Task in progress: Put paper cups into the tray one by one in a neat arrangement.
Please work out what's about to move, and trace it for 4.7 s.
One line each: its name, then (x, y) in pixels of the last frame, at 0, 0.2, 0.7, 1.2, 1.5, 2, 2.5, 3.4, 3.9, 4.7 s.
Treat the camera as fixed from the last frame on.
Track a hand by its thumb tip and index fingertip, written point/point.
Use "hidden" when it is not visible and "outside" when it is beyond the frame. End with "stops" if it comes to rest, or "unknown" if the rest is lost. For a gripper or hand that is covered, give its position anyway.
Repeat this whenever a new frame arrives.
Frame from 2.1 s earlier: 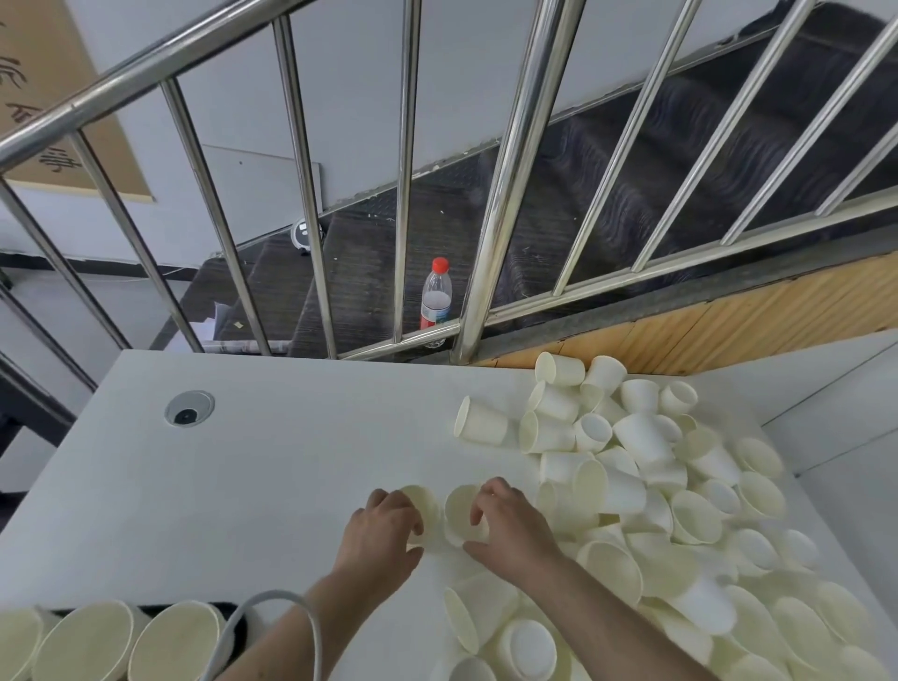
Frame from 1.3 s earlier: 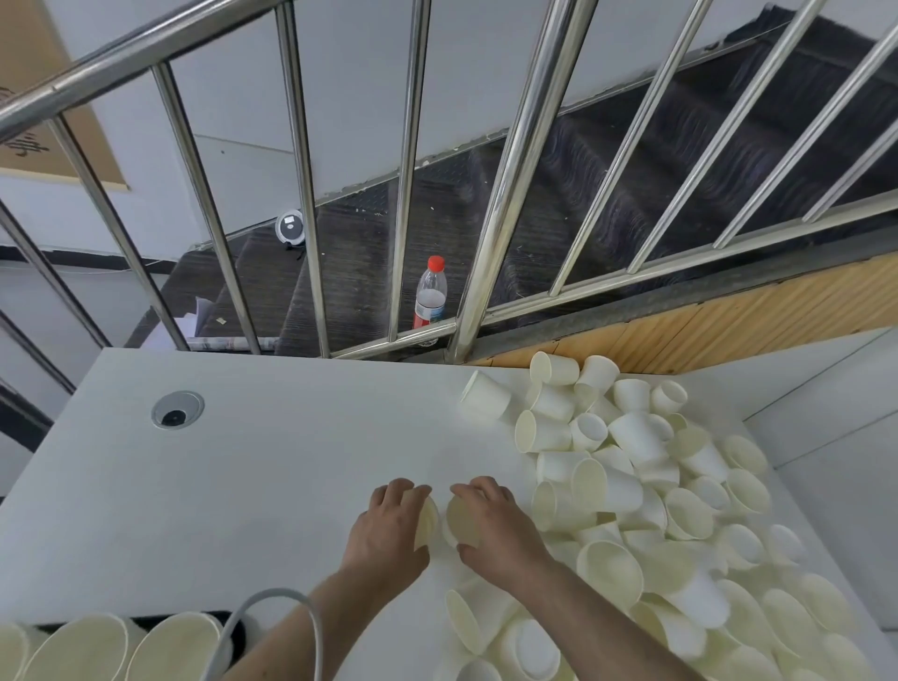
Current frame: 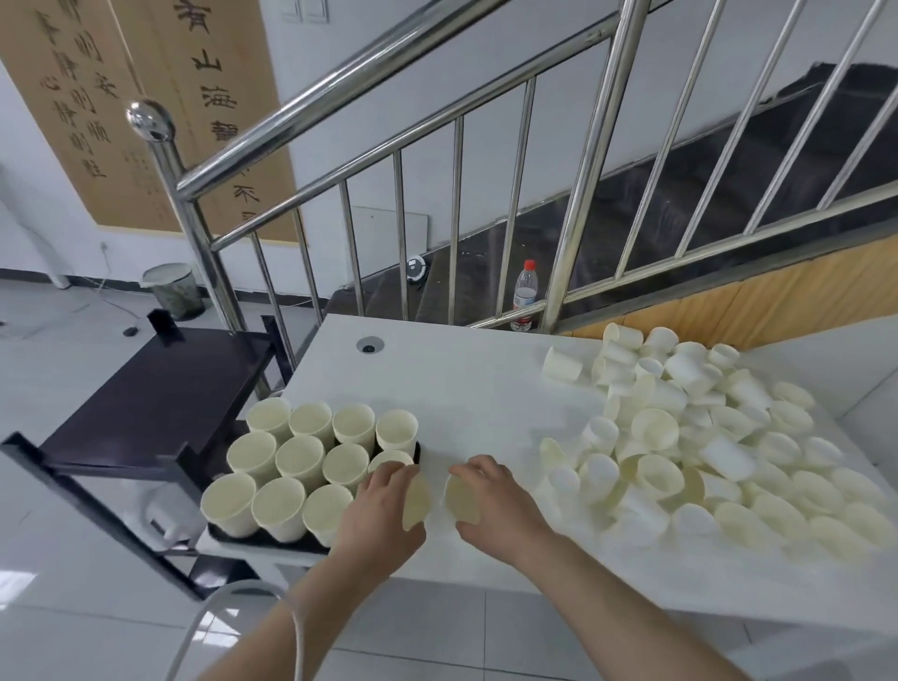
white paper cup: (413, 503) (365, 496) (326, 498) (332, 506) stops
white paper cup: (462, 498) (420, 493) (372, 499) (372, 514) stops
white paper cup: (561, 365) (561, 365) (561, 365) (561, 365) (561, 365) (561, 365) (561, 365) (571, 434) (562, 422) (535, 410)
left hand: (422, 514)/(416, 455) (373, 508)/(369, 448) (330, 505)/(334, 450) (333, 517)/(344, 471) (333, 517)/(344, 474) (362, 496)/(371, 457) (507, 493)/(509, 455) (542, 396)/(542, 375) (546, 399)/(541, 375) (539, 409)/(535, 374)
right hand: (461, 515)/(451, 462) (415, 513)/(407, 457) (364, 515)/(361, 460) (373, 531)/(372, 480) (376, 529)/(375, 483) (391, 512)/(393, 461) (540, 503)/(539, 454) (577, 401)/(583, 388) (583, 391)/(574, 390) (583, 400)/(579, 384)

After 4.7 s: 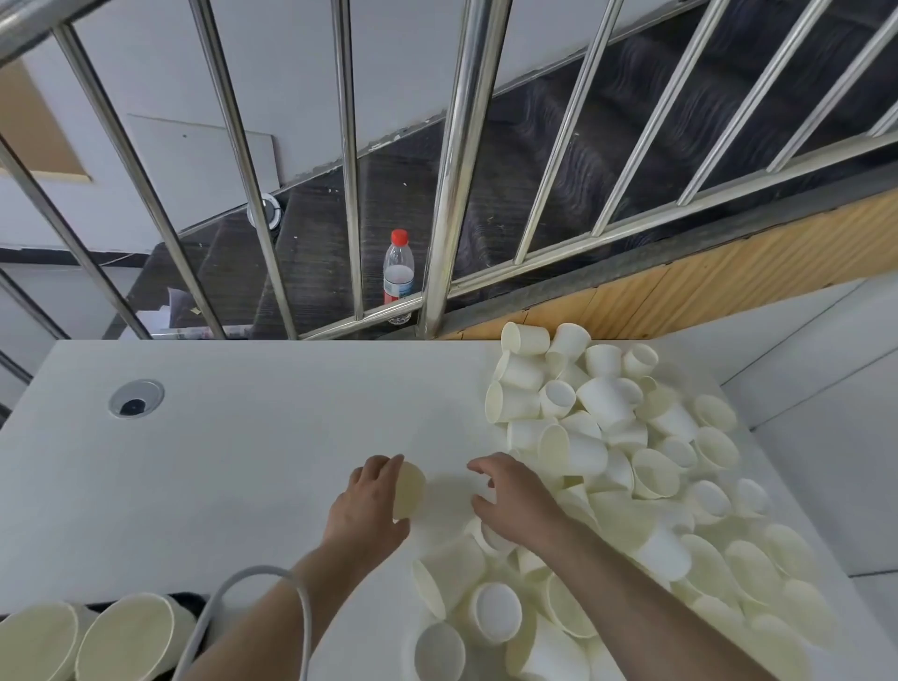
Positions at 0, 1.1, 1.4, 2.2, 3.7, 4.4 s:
white paper cup: (406, 491) (410, 490) (410, 490) (395, 495) (327, 669) outside
white paper cup: (492, 535) (457, 467) (451, 475) (452, 485) (407, 629) outside
left hand: (406, 510)/(400, 445) (448, 503)/(424, 427) (445, 507)/(431, 436) (412, 515)/(401, 443) outside/(314, 600) outside
right hand: (471, 490)/(466, 454) (476, 451)/(473, 426) (477, 450)/(472, 437) (476, 480)/(464, 463) (399, 680)/(386, 579) outside

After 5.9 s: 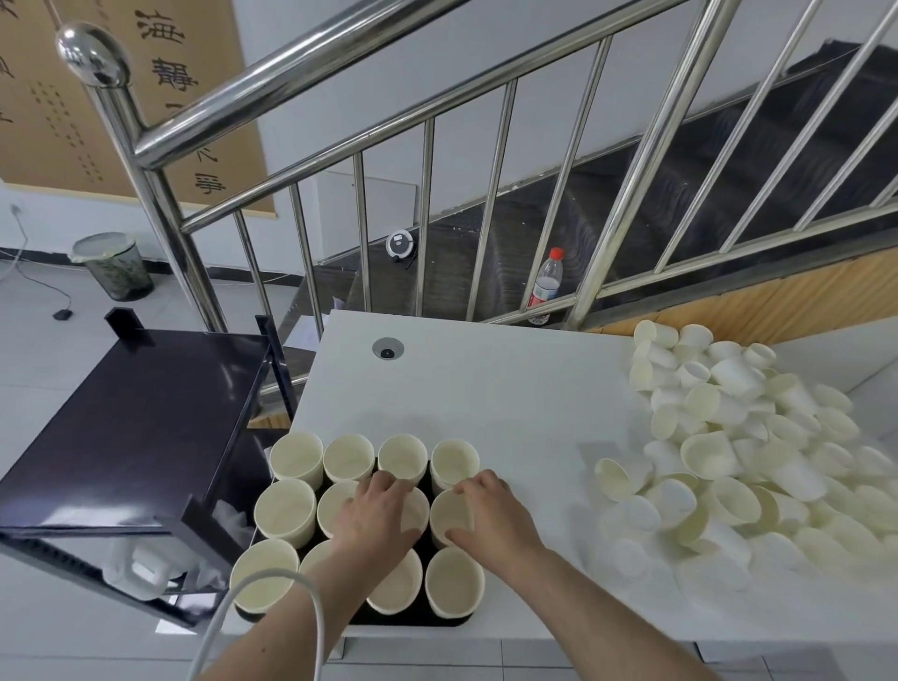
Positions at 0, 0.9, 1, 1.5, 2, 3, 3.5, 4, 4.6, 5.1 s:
white paper cup: (620, 477) (620, 477) (620, 477) (619, 480) (611, 478) (581, 459) (581, 462) (608, 435) (590, 448) (576, 459)
white paper cup: (671, 503) (671, 503) (671, 503) (671, 503) (671, 503) (642, 513) (633, 464) (638, 425) (620, 443) (614, 457)
left hand: (420, 523)/(413, 476) (634, 510)/(624, 464) (646, 513)/(636, 471) (620, 462)/(623, 445) (614, 442)/(611, 445) (587, 469)/(583, 430) (602, 477)/(583, 426) (640, 449)/(619, 404) (628, 462)/(614, 413) (586, 478)/(575, 428)
right hand: (449, 524)/(455, 479) (681, 519)/(677, 477) (696, 521)/(692, 479) (686, 483)/(679, 453) (666, 466)/(659, 442) (648, 532)/(614, 475) (637, 465)/(622, 435) (655, 419)/(646, 418) (633, 435)/(619, 425) (636, 451)/(620, 438)

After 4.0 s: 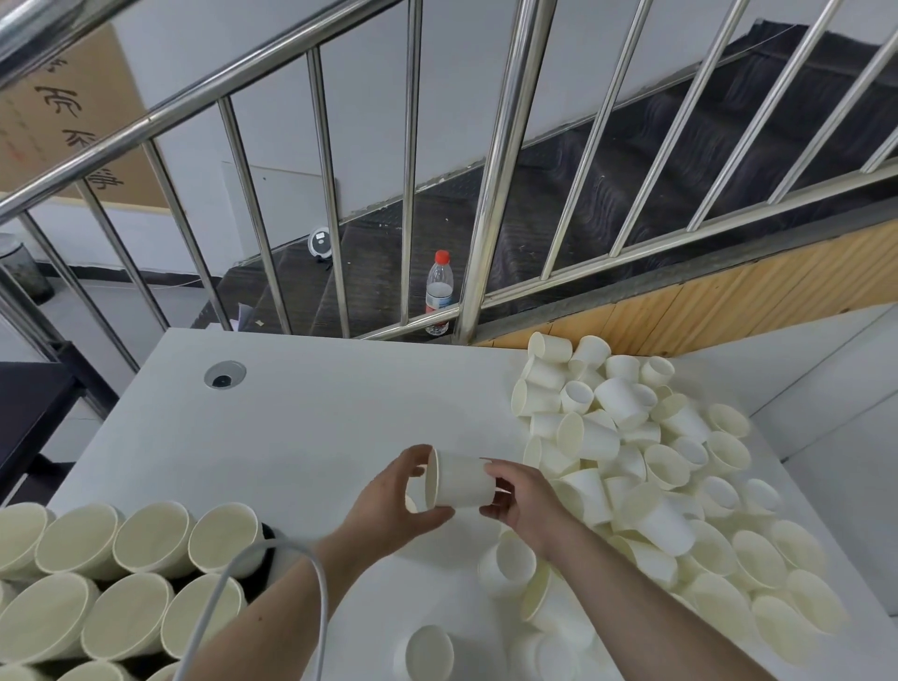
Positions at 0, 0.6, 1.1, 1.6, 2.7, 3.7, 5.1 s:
white paper cup: (417, 494) (407, 507) (400, 516) (405, 508) (216, 675) outside (24, 533)
white paper cup: (459, 479) (444, 497) (456, 507) (445, 508) (315, 662) (28, 547) (65, 540)
left hand: (453, 512)/(438, 452) (447, 525)/(443, 460) (406, 541)/(408, 475) (402, 524)/(411, 466) outside/(207, 602) outside (8, 548)/(29, 486)
right hand: (485, 469)/(472, 468) (462, 487)/(447, 474) (479, 501)/(468, 483) (448, 526)/(438, 473) outside/(303, 591) (13, 574)/(28, 490) (34, 559)/(77, 494)

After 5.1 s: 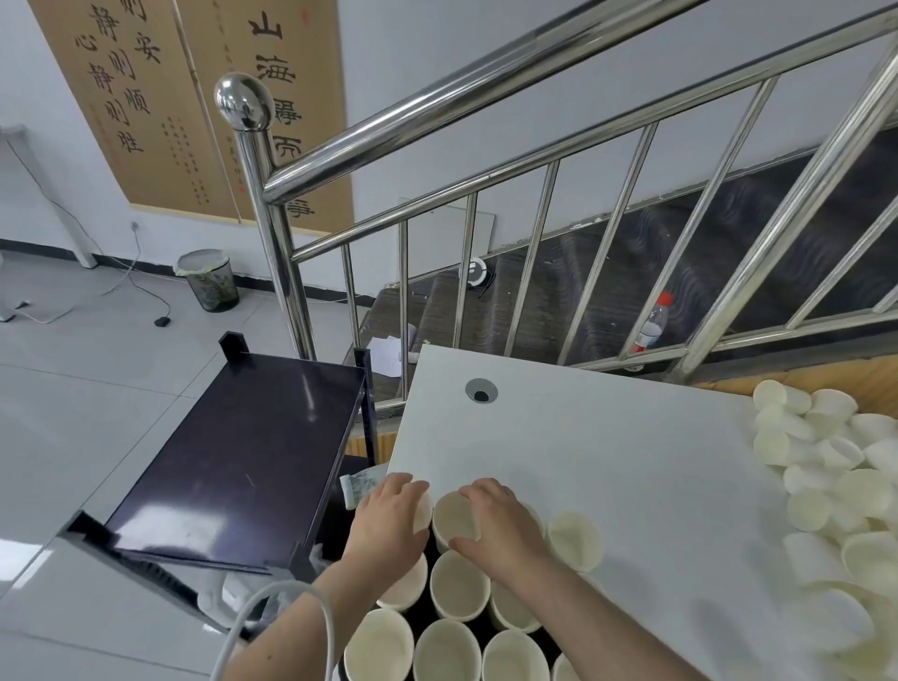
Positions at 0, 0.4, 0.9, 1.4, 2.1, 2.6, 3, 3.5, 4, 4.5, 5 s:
white paper cup: outside outside outside outside outside outside (787, 666) (799, 577) (775, 581) (756, 573) (758, 564)
white paper cup: (881, 563) (881, 563) (881, 563) (881, 563) (881, 563) (881, 563) (881, 563) (881, 563) (881, 563) (870, 560) (857, 556)
left hand: (427, 519)/(427, 470) (487, 544)/(490, 494) (701, 657)/(696, 588) outside/(831, 622) (818, 597)/(801, 552) outside/(793, 634) (819, 670)/(792, 614) (835, 604)/(794, 546) (802, 604)/(766, 532) (774, 595)/(755, 530) (774, 585)/(757, 522)
right hand: (449, 532)/(458, 482) (525, 554)/(525, 499) (758, 675)/(740, 602) outside/(880, 639) (868, 606)/(846, 554) (865, 638)/(832, 582) (874, 647)/(840, 593) (856, 593)/(850, 592) (849, 608)/(814, 592) (871, 585)/(856, 522) (887, 582)/(842, 521)

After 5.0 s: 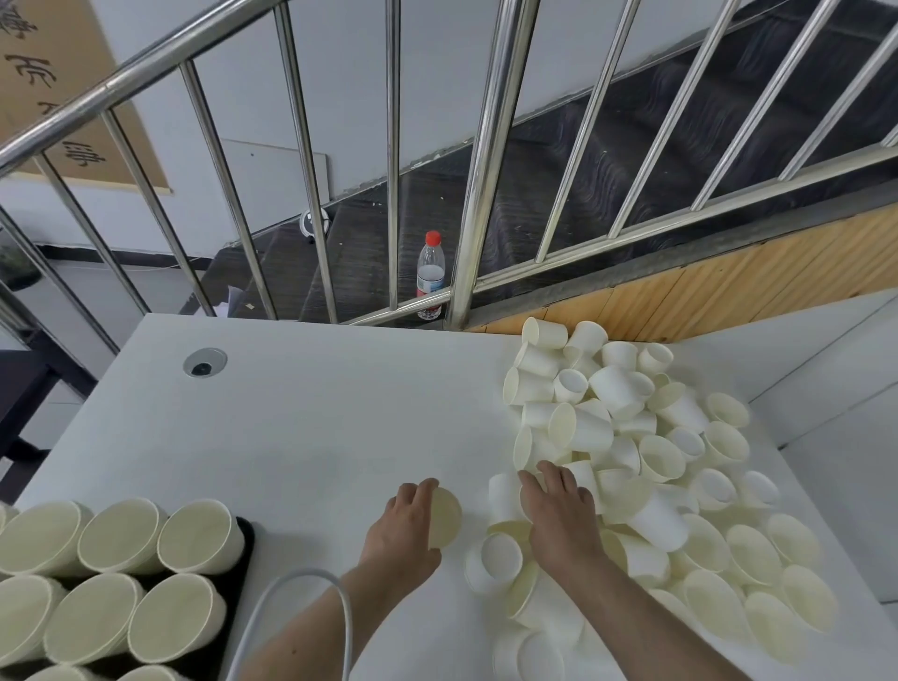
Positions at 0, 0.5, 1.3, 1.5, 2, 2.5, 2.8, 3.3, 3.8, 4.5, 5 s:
white paper cup: (441, 517) (459, 504) (361, 582) (293, 619) (113, 591) (111, 594) (117, 596) (112, 603) (121, 604) (90, 611) (90, 611)
white paper cup: (543, 491) (533, 486) (424, 580) (367, 617) (180, 611) (113, 616) (103, 626) (135, 629) (143, 627) (144, 654) (144, 654)
left hand: (431, 541)/(435, 476) (455, 527)/(450, 460) (355, 627)/(341, 533) (283, 673)/(268, 568) (96, 647)/(61, 550) (83, 639)/(76, 544) (89, 640)/(86, 546) (100, 637)/(84, 547) (107, 632)/(105, 570) (163, 636)/(172, 562) (396, 670)/(402, 587)
right hand: (547, 516)/(523, 461) (517, 508)/(513, 448) (408, 607)/(405, 523) (352, 645)/(345, 554) (171, 638)/(162, 541) (94, 647)/(97, 553) (88, 654)/(89, 561) (131, 648)/(156, 558) (133, 648)/(162, 566) (235, 650)/(245, 569) (479, 672)/(484, 598)

